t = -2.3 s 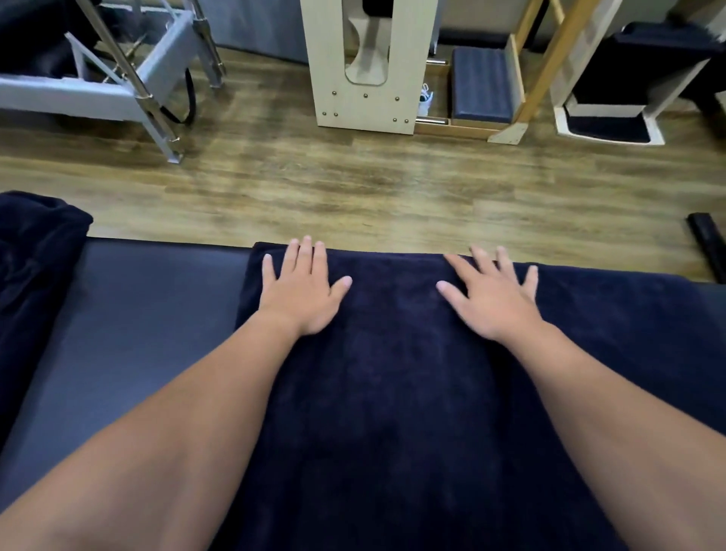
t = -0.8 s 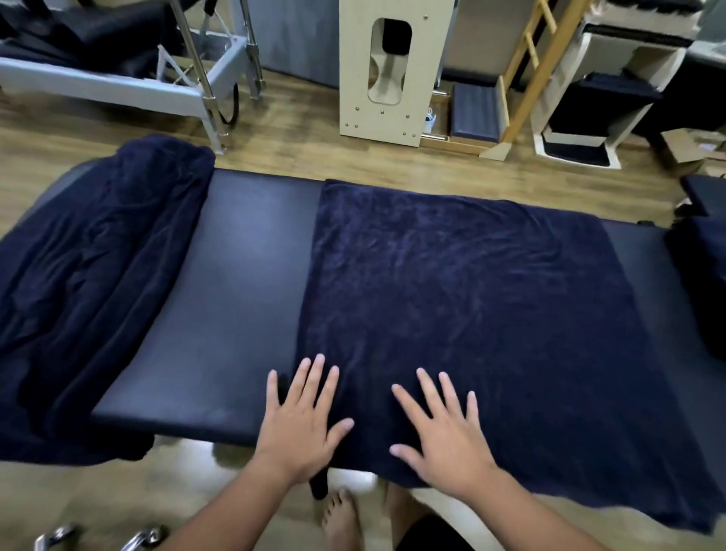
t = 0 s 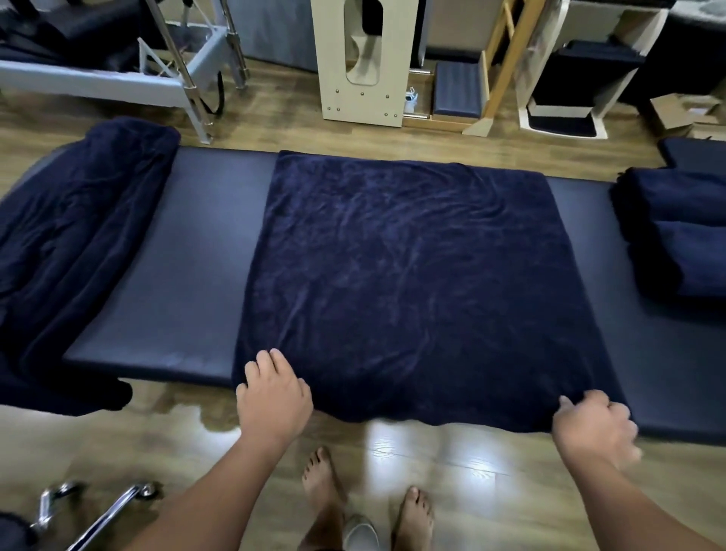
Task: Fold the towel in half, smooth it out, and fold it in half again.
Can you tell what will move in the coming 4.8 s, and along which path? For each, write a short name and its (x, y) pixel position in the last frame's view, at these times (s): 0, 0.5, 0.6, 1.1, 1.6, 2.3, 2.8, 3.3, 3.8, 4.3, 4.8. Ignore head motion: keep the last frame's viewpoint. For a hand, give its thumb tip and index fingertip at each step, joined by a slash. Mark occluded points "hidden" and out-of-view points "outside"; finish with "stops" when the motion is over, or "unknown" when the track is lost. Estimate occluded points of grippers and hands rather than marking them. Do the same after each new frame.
dark blue towel with white logo: (417, 278) (425, 286) (424, 285) (428, 287) (434, 268) (418, 213) (417, 218) (431, 252) (433, 265) (425, 261) (422, 263)
left hand: (291, 397)/(273, 379) (310, 382)/(269, 354) (318, 397)/(291, 356) (284, 419)/(307, 409) (314, 318)/(303, 320) (324, 179)/(315, 176) (354, 267)/(366, 258) (359, 309)/(370, 301) (351, 300)/(354, 260) (314, 252)/(311, 251) (328, 221)/(325, 196)
right hand: (572, 404)/(592, 408) (592, 408)/(600, 412) (581, 413)/(595, 404) (541, 439)/(540, 422) (565, 338)/(565, 333) (534, 197)/(538, 186) (510, 289)/(493, 265) (522, 341)/(505, 315) (518, 303)/(518, 291) (549, 241)/(548, 239) (510, 214)/(511, 204)

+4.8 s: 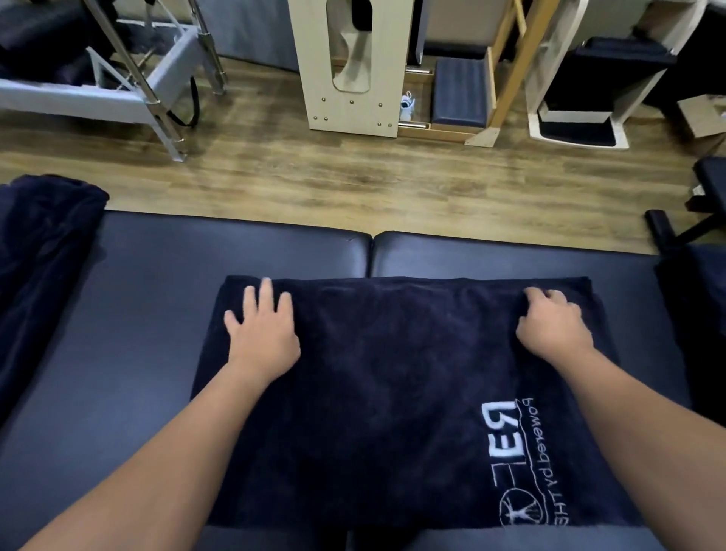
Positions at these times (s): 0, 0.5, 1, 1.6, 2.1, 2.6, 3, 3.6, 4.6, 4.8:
dark blue towel with white logo: (411, 392) (413, 392) (422, 394) (340, 404) (312, 421) (384, 409) (497, 408) (542, 392) (541, 394) (527, 402)
left hand: (285, 333)/(282, 294) (315, 299)/(320, 293) (265, 364)/(252, 341) (190, 453)/(169, 472) (184, 473)/(174, 457) (264, 499)/(285, 457) (516, 492)/(512, 455) (707, 486)/(663, 458) (503, 340)/(465, 291) (485, 326)/(455, 282)
right hand: (529, 318)/(529, 298) (506, 306)/(500, 281) (360, 357)/(346, 325) (241, 313)/(233, 293) (232, 302)/(220, 308) (295, 268)/(284, 275) (485, 262)/(470, 259) (629, 294)/(606, 284) (588, 501)/(576, 406) (533, 408)/(537, 337)

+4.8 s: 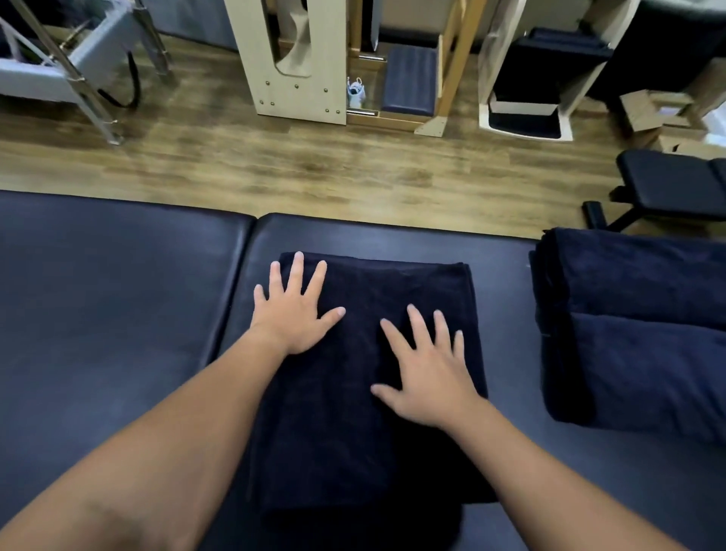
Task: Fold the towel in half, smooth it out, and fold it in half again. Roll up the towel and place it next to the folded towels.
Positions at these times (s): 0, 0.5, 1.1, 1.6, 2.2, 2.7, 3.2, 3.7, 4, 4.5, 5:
dark blue towel with white logo: (372, 381) (367, 379) (372, 397) (363, 409) (369, 307) (374, 295) (371, 316) (416, 421) (451, 488) outside outside
left hand: (342, 307)/(321, 263) (338, 407)/(328, 361) (282, 513)/(303, 444) (285, 463)/(310, 440) (308, 258)/(294, 249) (345, 319)/(336, 269) (344, 332)/(314, 290) (368, 413)/(354, 348) (393, 467)/(384, 393) outside/(517, 471) outside/(670, 488)
right hand: (371, 386)/(386, 317) (356, 412)/(374, 339) (469, 531)/(434, 462) (483, 482)/(471, 457) (449, 260)/(439, 249) (390, 290)/(401, 258) (408, 324)/(433, 285) (451, 428)/(483, 378) (483, 487)/(521, 434) outside/(671, 510) outside

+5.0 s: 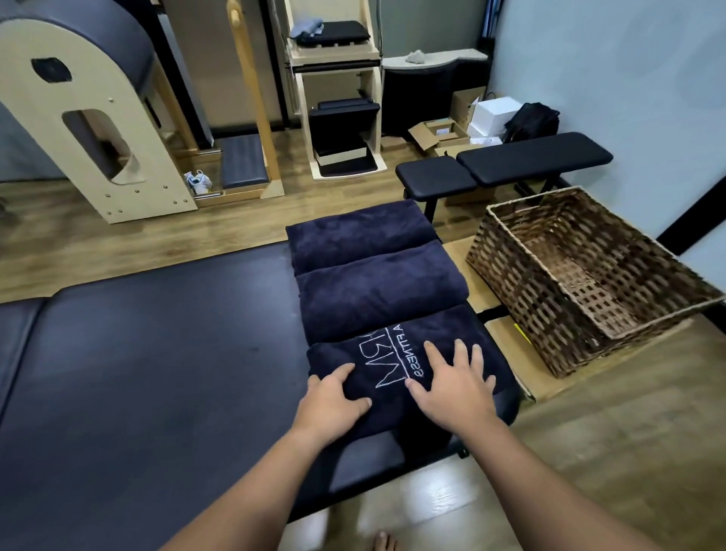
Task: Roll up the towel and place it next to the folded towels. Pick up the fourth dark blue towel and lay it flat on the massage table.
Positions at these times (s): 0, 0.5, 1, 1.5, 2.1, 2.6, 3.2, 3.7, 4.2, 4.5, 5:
dark blue towel with white logo: (403, 369) (413, 364) (307, 401) stops
left hand: (369, 399)/(351, 358) (342, 403)/(324, 370) outside outside outside outside outside outside outside outside outside
right hand: (407, 377)/(431, 339) (406, 375)/(421, 348) (205, 544)/(219, 498) outside outside outside outside outside outside outside outside

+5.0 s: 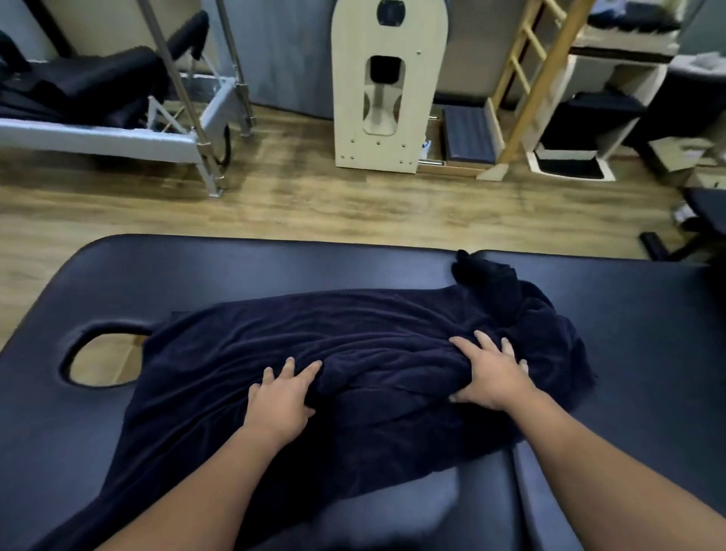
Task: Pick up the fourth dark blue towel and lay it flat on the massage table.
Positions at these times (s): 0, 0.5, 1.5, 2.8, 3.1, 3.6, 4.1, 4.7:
dark blue towel with white logo: (363, 381) (435, 343) (451, 417) (454, 443) (436, 423) (431, 406) (452, 372) (447, 353)
left hand: (311, 406)/(316, 354) (381, 352)/(384, 318) outside outside/(455, 536) (424, 419)/(416, 402) (411, 357)/(395, 355) (404, 289)/(401, 294) (506, 357)/(490, 288)
right hand: (447, 400)/(452, 336) (542, 358)/(551, 316) outside/(692, 549) (650, 542)/(634, 493) (594, 426)/(595, 406) (567, 395)/(580, 368) (570, 293)/(559, 290) (540, 308)/(537, 293)

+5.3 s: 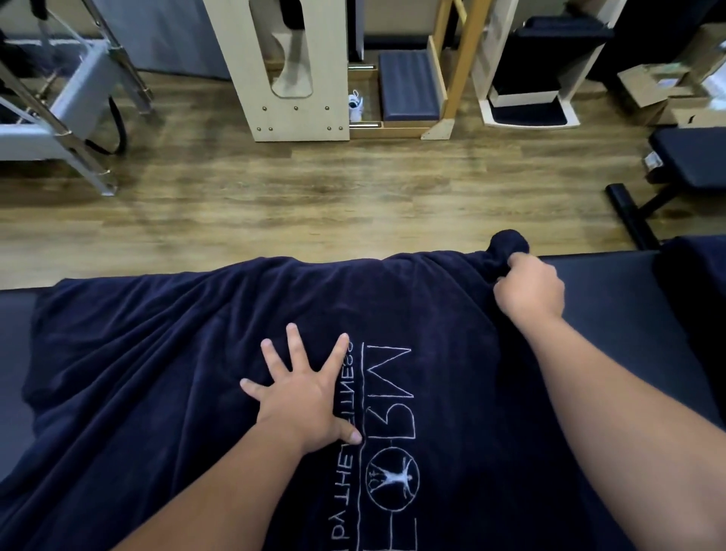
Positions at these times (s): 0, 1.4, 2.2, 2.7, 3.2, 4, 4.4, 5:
dark blue towel with white logo: (318, 409) (321, 505) outside outside outside (254, 538) (263, 456) (235, 444)
left hand: (361, 436)/(344, 331) outside outside outside outside outside (44, 411)/(55, 368) (64, 376)/(60, 333)
right hand: (511, 281)/(510, 280) outside outside outside outside (153, 521)/(189, 452) (171, 466)/(212, 349) (135, 402)/(175, 335)

